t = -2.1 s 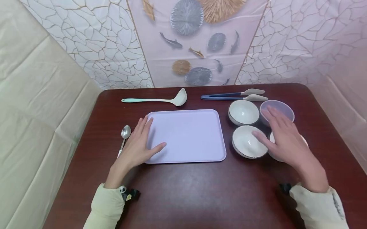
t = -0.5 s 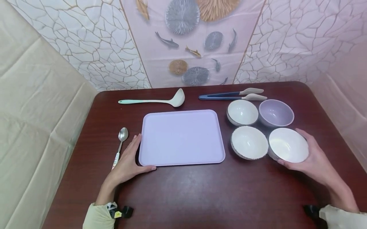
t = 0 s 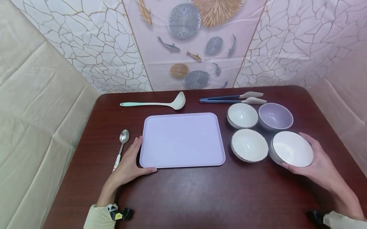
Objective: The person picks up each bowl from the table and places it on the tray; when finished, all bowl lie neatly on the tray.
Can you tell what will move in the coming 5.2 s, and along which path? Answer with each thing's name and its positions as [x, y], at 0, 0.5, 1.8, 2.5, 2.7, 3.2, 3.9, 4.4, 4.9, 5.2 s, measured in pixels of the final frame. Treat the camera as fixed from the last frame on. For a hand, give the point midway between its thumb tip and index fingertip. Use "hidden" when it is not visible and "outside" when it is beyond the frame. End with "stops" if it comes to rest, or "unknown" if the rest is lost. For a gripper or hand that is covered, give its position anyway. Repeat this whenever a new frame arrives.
white bowl with black rim: [291, 149] [297, 145] [184, 101] [163, 115] [162, 116] [160, 119] stops
right hand: [294, 148] [300, 144] [190, 101] [168, 113] unknown

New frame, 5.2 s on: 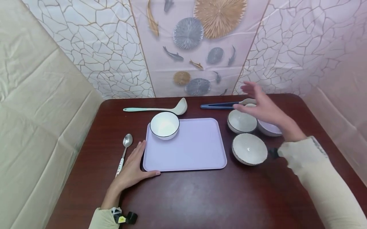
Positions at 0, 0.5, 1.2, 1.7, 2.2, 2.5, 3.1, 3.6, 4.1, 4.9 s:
purple bowl: [272, 124] [272, 124] [273, 122] [273, 122] [273, 122] [274, 121] [272, 109] [235, 105] [207, 107] [195, 117]
right hand: [243, 94] [285, 109] [279, 122] [278, 122] [278, 122] [279, 122] [276, 110] [241, 105] [214, 107] [201, 117]

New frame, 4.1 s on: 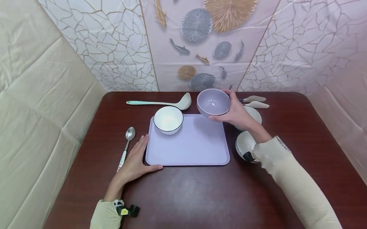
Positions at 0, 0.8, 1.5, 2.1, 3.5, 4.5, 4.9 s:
purple bowl: [213, 103] [200, 113] [200, 116] stops
right hand: [220, 104] [206, 113] [205, 117] [205, 117] [252, 108] [264, 142] [259, 145]

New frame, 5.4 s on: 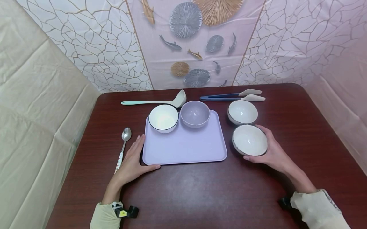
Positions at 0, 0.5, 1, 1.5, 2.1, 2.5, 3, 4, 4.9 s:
white bowl with scalloped rim: [250, 141] [251, 140] [248, 131] [231, 120] [203, 120] [190, 125] [176, 137] [169, 147] [169, 146]
right hand: [254, 141] [255, 140] [253, 132] [235, 120] [208, 120] [195, 125] [182, 137] [176, 146] [176, 146]

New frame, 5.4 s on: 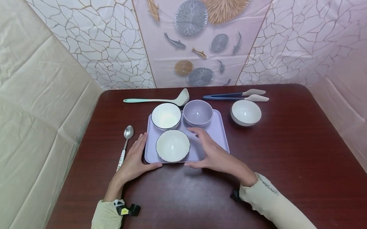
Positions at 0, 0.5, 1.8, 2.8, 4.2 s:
white bowl with brown rim: [246, 113] [246, 113] [246, 113] [241, 112] [218, 131]
right hand: [191, 145] [234, 115] [257, 112] [245, 111] [223, 131]

